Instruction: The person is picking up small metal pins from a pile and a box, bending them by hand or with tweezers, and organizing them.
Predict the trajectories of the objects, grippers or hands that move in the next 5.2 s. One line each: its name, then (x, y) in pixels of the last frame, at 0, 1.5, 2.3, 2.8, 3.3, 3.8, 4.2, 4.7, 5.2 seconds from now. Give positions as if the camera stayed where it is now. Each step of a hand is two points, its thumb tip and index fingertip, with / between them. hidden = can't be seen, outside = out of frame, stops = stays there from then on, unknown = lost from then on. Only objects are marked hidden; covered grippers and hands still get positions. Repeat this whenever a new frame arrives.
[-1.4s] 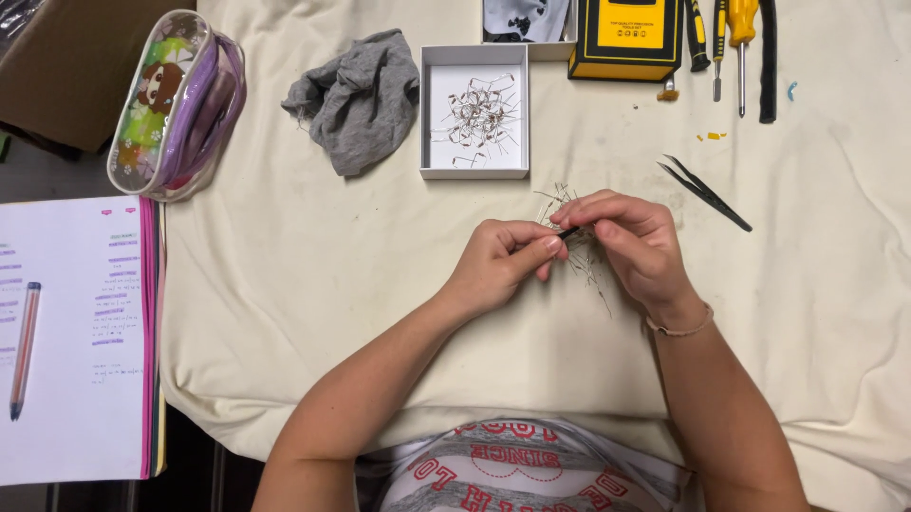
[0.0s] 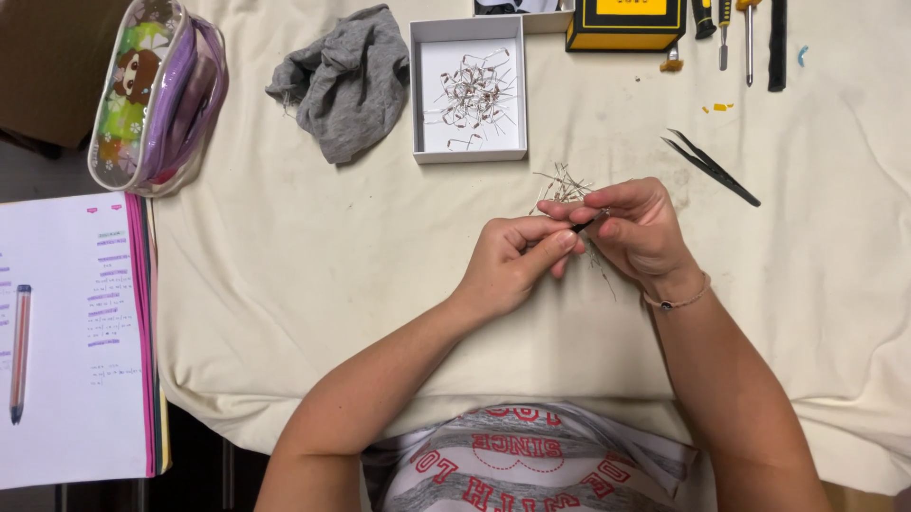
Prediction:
straight black tweezers: (576, 229) (592, 243) (584, 235) (577, 226) (540, 257) (518, 286) stops
thin metal pin: (601, 216) (615, 231) (605, 218) (596, 209) (592, 170) (545, 202) stops
left hand: (572, 235)/(585, 243) (584, 253)/(596, 263) (577, 244)/(590, 254) (574, 235)/(585, 241) (521, 245)/(520, 229) (534, 205)/(542, 197) (535, 203)/(538, 199) (537, 201)/(537, 198) (532, 198)/(536, 191)
right hand: (595, 237)/(589, 202) (604, 229)/(597, 221) (599, 243)/(590, 196) (583, 227)/(589, 192) (603, 176)/(607, 175) (550, 211)/(554, 202) (547, 211)/(552, 207) (551, 221)/(545, 220) (549, 217)/(548, 210)

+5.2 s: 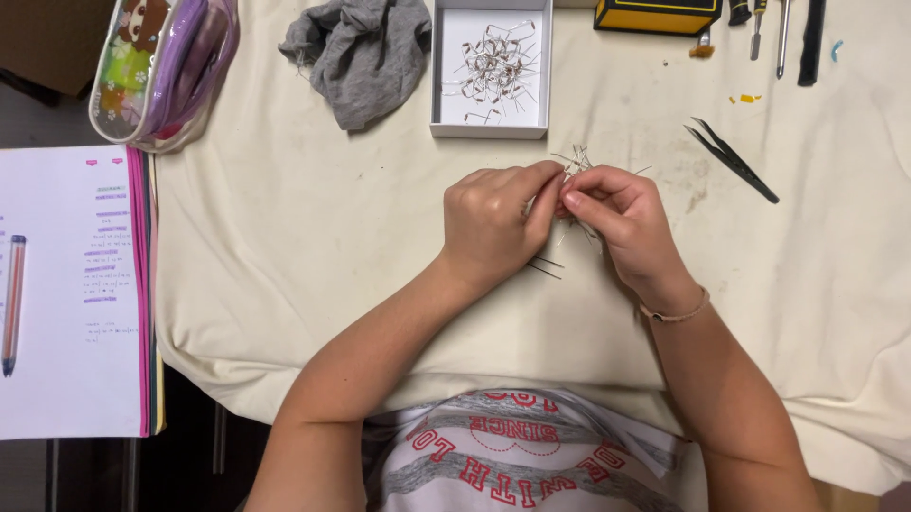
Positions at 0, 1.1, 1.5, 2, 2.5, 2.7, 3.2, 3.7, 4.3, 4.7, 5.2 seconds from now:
straight black tweezers: (539, 263) (539, 263) (539, 263) (539, 263) (524, 264) (545, 217) (562, 189) (559, 190) (569, 190) (581, 202) (580, 203)
thin metal pin: (564, 178) (569, 180) (555, 152) hidden hidden hidden hidden hidden hidden hidden hidden
thin metal pin: hidden hidden hidden hidden (591, 153) (618, 140) (595, 164) (590, 167) (593, 167) (602, 185) (601, 188)
left hand: (553, 176)/(557, 168) (557, 177)/(565, 172) (540, 155)/(542, 150) (497, 84)/(493, 76) (515, 261)/(520, 249) (549, 222)/(547, 207) (550, 200)/(571, 183) (549, 200)/(568, 199) (554, 204)/(570, 218) (565, 215)/(581, 229) (566, 213)/(585, 223)
right hand: (566, 198)/(565, 191) (587, 171)/(581, 172) (586, 179)/(588, 164) (579, 192)/(581, 184) (606, 166)/(605, 144) (632, 147)/(635, 137) (602, 170)/(603, 163) (592, 174)/(594, 170) (607, 177)/(608, 156) (628, 188)/(589, 174) (623, 193)/(591, 177)

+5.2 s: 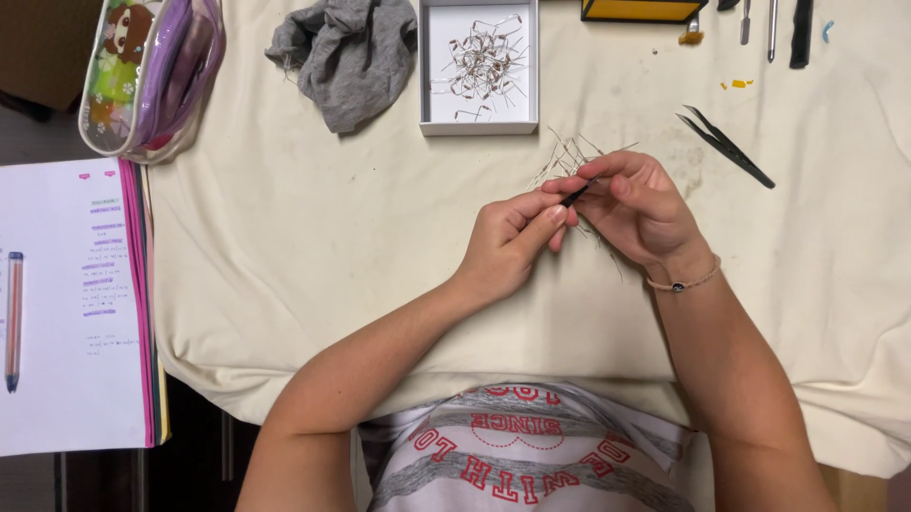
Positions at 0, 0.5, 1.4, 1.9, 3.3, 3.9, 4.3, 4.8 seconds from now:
straight black tweezers: (571, 198) (572, 202) (582, 210) (584, 215) (583, 212) (552, 169) (491, 88) (512, 131)
thin metal pin: (594, 181) (591, 185) (595, 192) (601, 198) (601, 196) (568, 150) (515, 70) hidden
left hand: (560, 208)/(579, 217) (562, 211)/(580, 219) (570, 219)/(586, 234) (573, 225)/(589, 240) (573, 224)/(589, 235) (542, 180)/(562, 178) (473, 107)/(483, 109) (465, 109)/(468, 96)
right hand: (616, 185)/(584, 170) (602, 197)/(588, 174) (592, 217)/(585, 172) (592, 227)/(581, 190) (594, 230)/(572, 200) (618, 192)/(582, 133) (568, 189)/(568, 171) (575, 177)/(573, 160)

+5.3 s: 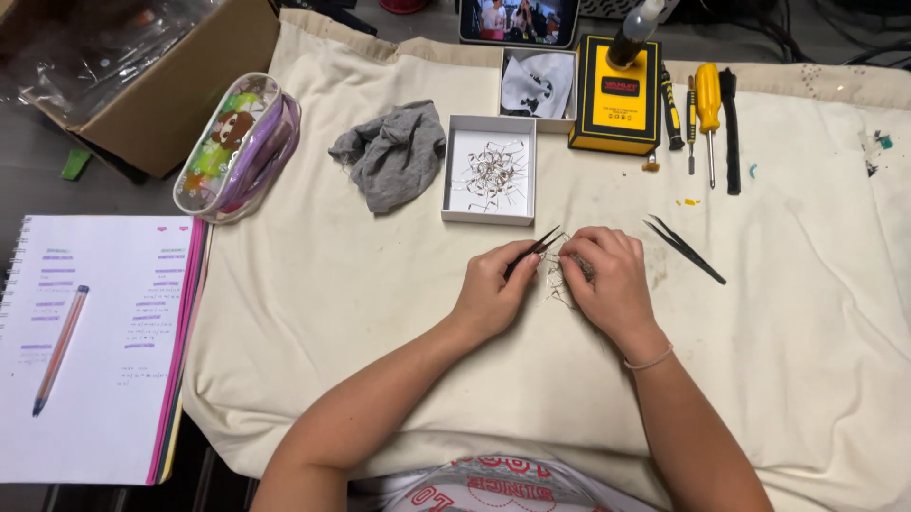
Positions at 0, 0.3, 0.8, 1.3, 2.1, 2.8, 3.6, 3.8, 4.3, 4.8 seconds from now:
straight black tweezers: (531, 250) (528, 251) (546, 259) (555, 256) (572, 285) (573, 286) (572, 279) (562, 269) (548, 295) (570, 277)
thin metal pin: hidden (576, 238) (572, 240) (572, 239) (589, 271) (585, 279) (589, 272) (578, 260) (582, 261) (590, 263)
left hand: (532, 253)/(541, 244) (530, 256)/(541, 252) (543, 264)/(555, 268) (545, 263)/(560, 273) (566, 289)/(577, 303) (567, 288)/(579, 301) (564, 286)/(575, 298) (554, 276)/(565, 281) (554, 274)/(564, 297) (566, 288)/(578, 295)
right hand: (564, 259)/(563, 257) (591, 243)/(588, 247) (581, 248)/(579, 244) (581, 249)/(575, 246) (602, 284)/(577, 261) (589, 292)/(580, 265) (599, 281)/(587, 239) (567, 271)/(565, 250) (564, 276)/(562, 277) (585, 269)/(570, 233)

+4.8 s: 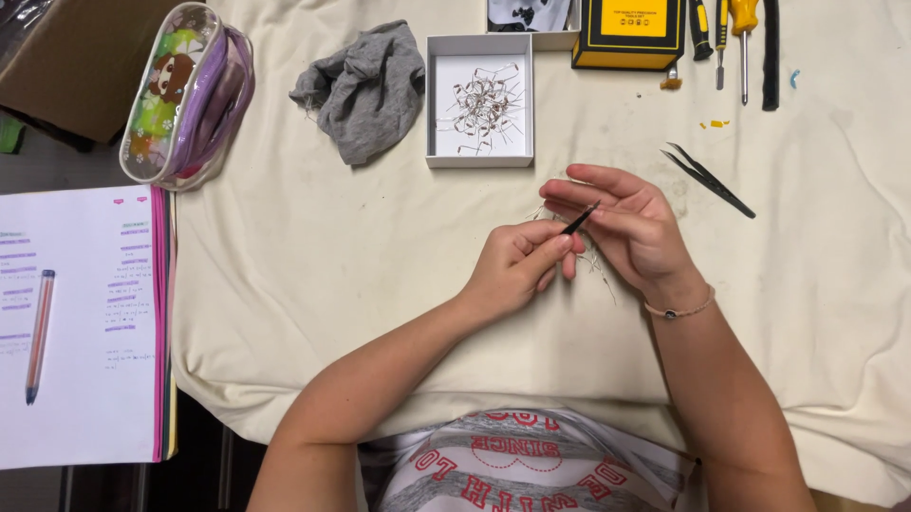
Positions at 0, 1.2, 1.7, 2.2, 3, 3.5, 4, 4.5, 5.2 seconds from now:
straight black tweezers: (574, 225) (582, 236) (578, 233) (579, 240) (484, 139) (499, 157) (515, 178) (537, 202) (545, 208)
thin metal pin: (596, 206) (599, 217) (595, 215) (600, 219) (504, 123) hidden hidden hidden hidden
left hand: (569, 238)/(583, 244) (572, 247)/(588, 242) (574, 248)/(589, 250) (579, 251)/(595, 257) (465, 152)/(469, 162) (448, 129)/(447, 128) (513, 184)/(515, 168) (530, 208)/(534, 193) (538, 217)/(544, 208)
right hand: (590, 214)/(573, 172) (610, 224)/(584, 214) (607, 230)/(578, 211) (603, 233)/(577, 228) (578, 210)/(577, 194) (578, 209)/(575, 203) (573, 215)/(574, 189) (587, 198)/(588, 197) (605, 186)/(598, 188)

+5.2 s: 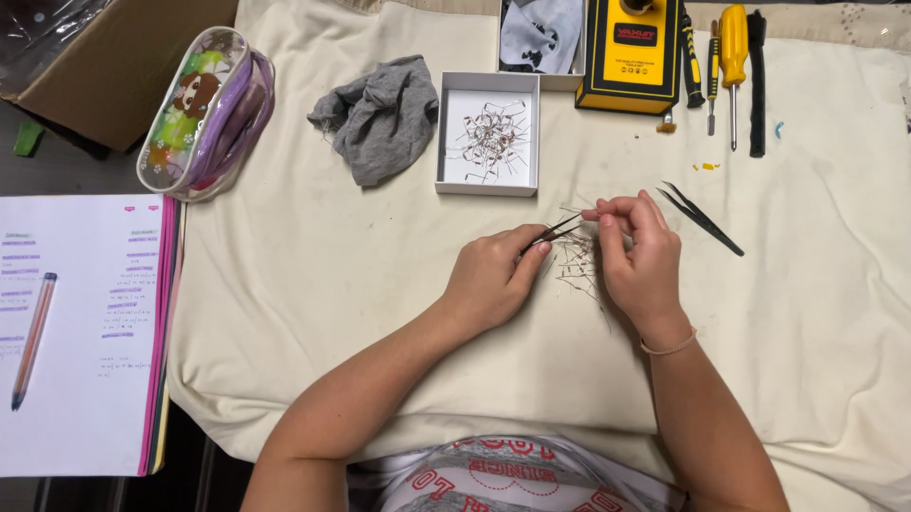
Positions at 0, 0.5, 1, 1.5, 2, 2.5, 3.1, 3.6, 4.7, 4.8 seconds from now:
straight black tweezers: (549, 233) (550, 233) (550, 235) (544, 249) (562, 234) (568, 242) (580, 267) (585, 271) stops
thin metal pin: (581, 212) (588, 211) (581, 217) (585, 223) (589, 217) (589, 225) (600, 252) (606, 258) stops
left hand: (542, 242)/(548, 234) (543, 241)/(550, 235) (543, 242)/(552, 238) (556, 252)/(566, 252) (548, 245)/(559, 264) (556, 248)/(566, 273) (573, 269)/(579, 296) (574, 273)/(583, 302) stops
right hand: (606, 215)/(599, 217) (593, 220)/(595, 217) (591, 231)/(589, 217) (586, 233)/(595, 206) (587, 233)/(602, 211) (594, 236)/(599, 213) (605, 269)/(593, 239) (610, 282)/(589, 245) (598, 283)/(582, 252) (595, 284)/(581, 255)

